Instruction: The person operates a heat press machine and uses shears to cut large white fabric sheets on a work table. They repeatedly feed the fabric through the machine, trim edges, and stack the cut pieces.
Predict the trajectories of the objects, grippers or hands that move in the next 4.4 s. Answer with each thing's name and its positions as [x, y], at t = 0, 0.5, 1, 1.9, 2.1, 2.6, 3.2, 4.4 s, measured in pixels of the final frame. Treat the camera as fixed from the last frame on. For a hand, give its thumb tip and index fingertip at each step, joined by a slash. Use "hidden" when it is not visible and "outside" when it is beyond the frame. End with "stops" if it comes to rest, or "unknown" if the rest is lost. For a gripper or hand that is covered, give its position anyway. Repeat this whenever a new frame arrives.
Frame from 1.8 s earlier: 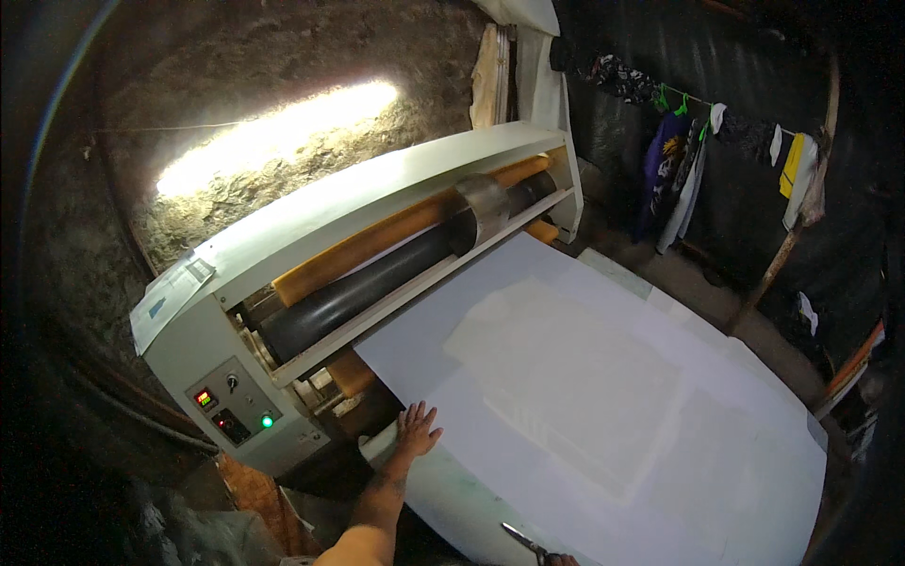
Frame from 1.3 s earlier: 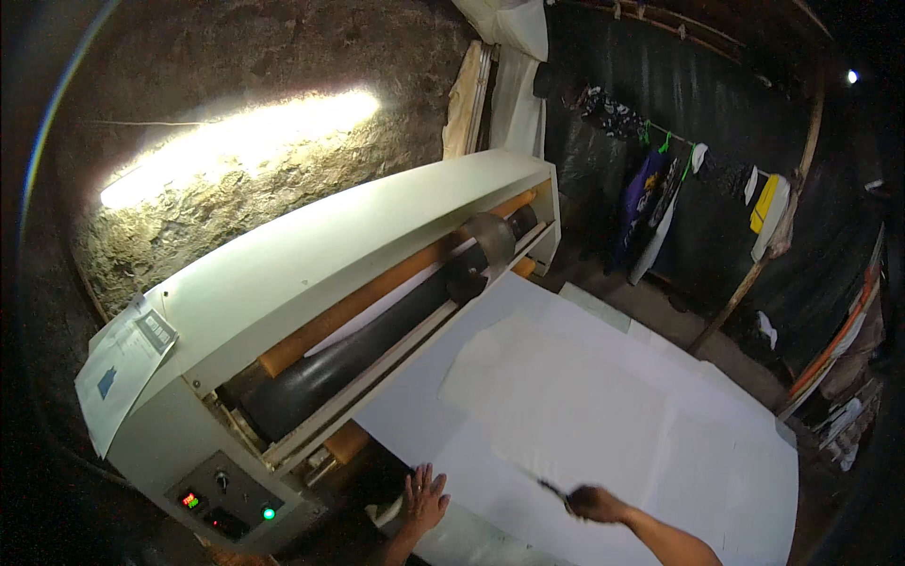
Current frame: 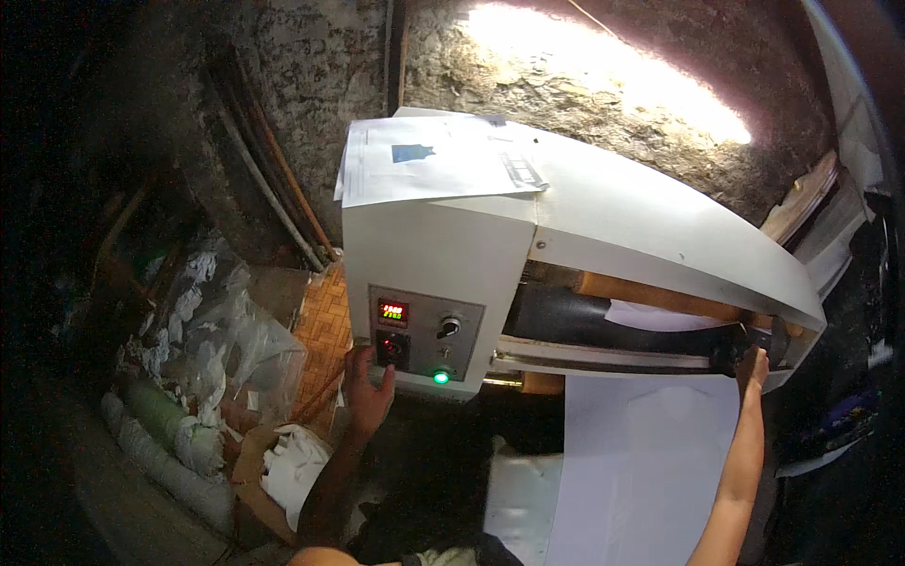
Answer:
black-handled metal shears: [748, 340] [744, 327] [745, 323] [739, 323] [739, 318] [737, 322] [737, 319] [714, 416]
right hand: [744, 349]/[748, 354] [747, 339]/[743, 346] [742, 331]/[740, 339] [730, 336]/[729, 338] [732, 330]/[731, 330] [726, 332]/[726, 333] [730, 330]/[746, 309] [698, 435]/[717, 428]

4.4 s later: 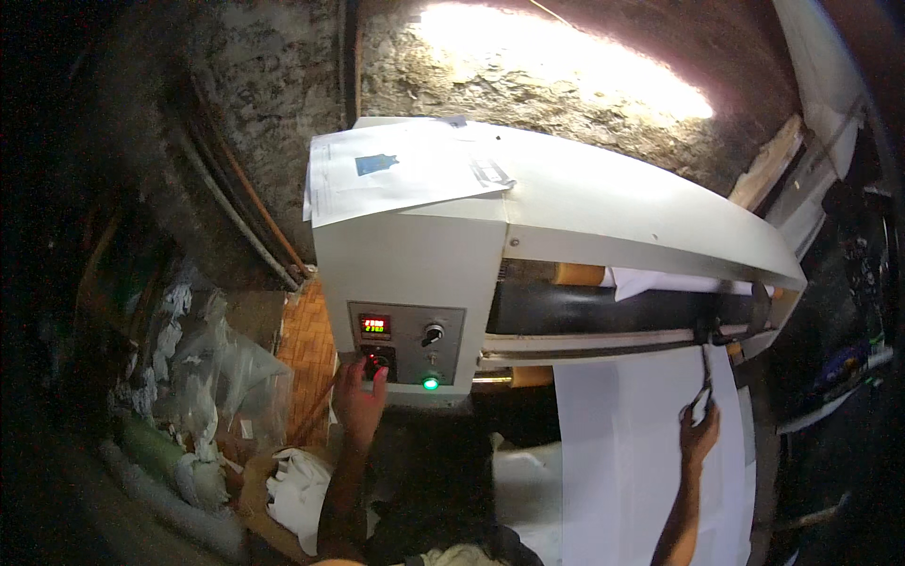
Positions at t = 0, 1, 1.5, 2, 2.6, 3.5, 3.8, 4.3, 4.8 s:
black-handled metal shears: [706, 388] outside outside outside hidden hidden hidden outside outside
left hand: [380, 372]/[364, 362] [589, 561]/[610, 549] outside/[608, 553] outside/[623, 564] outside unknown
right hand: [692, 408]/[710, 399] outside outside outside outside outside unknown

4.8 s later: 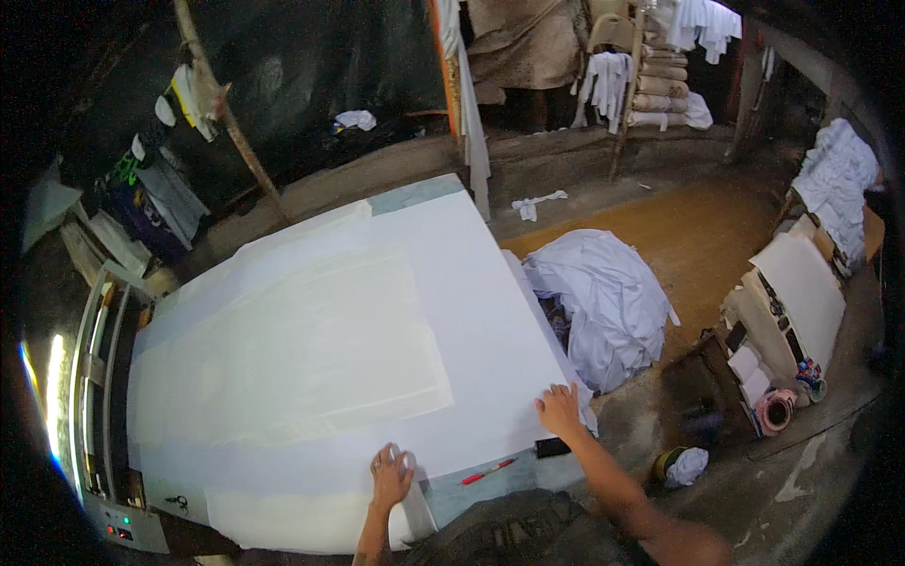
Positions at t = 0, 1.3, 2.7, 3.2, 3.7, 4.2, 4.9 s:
large white fabric sheet: [311, 347] [275, 357] stops
jersey-print transfer paper with lettering: [325, 347] [315, 349] [403, 334] [394, 336] [395, 337] [386, 336] [378, 339]
left hand: [411, 471]/[404, 453] [345, 431]/[335, 418] [385, 413]/[384, 417] [375, 417]/[373, 421] [380, 420]/[376, 422] [382, 421]/[377, 426] [362, 425]/[359, 431]
right hand: [533, 405]/[541, 395] [394, 385]/[422, 371] [540, 351]/[549, 329] [536, 344]/[550, 324] [547, 341]/[554, 327] [545, 337]/[552, 325] [531, 343]/[537, 330]

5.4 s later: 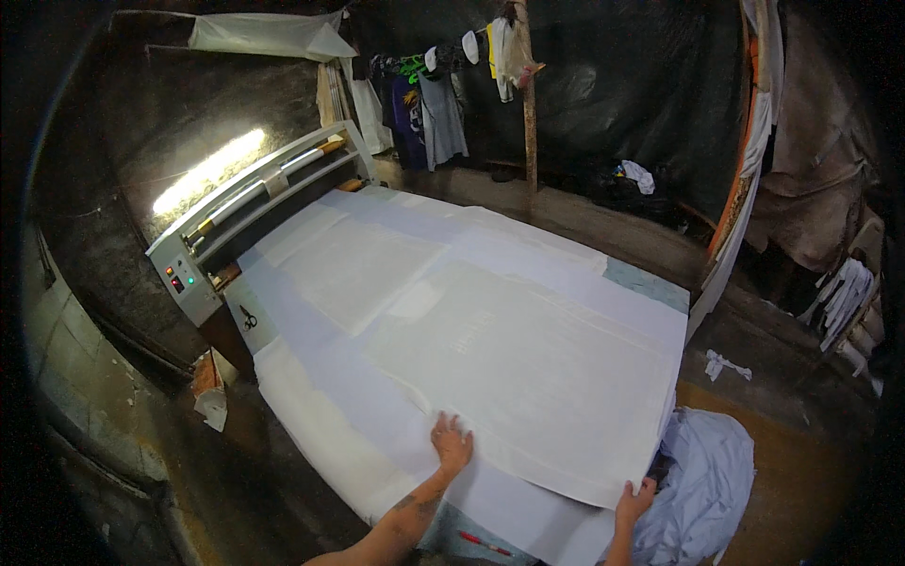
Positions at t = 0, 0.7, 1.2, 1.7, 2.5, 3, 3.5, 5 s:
large white fabric sheet: [428, 306] [428, 306] [428, 306] [428, 306] [400, 284] [375, 282] [337, 270] [284, 252]
left hand: [468, 432]/[454, 417] [522, 477]/[524, 454] [493, 507]/[498, 481] [378, 484]/[377, 460] [266, 449]/[269, 447] [251, 417]/[255, 416] [253, 340]/[254, 336] [184, 290]/[182, 291]
right hand: [626, 487]/[642, 482] [655, 532]/[658, 534] [647, 518]/[653, 517] [579, 499]/[590, 490] [341, 334]/[355, 321] [338, 335]/[352, 326] [301, 341]/[308, 332] [265, 333]/[272, 326]

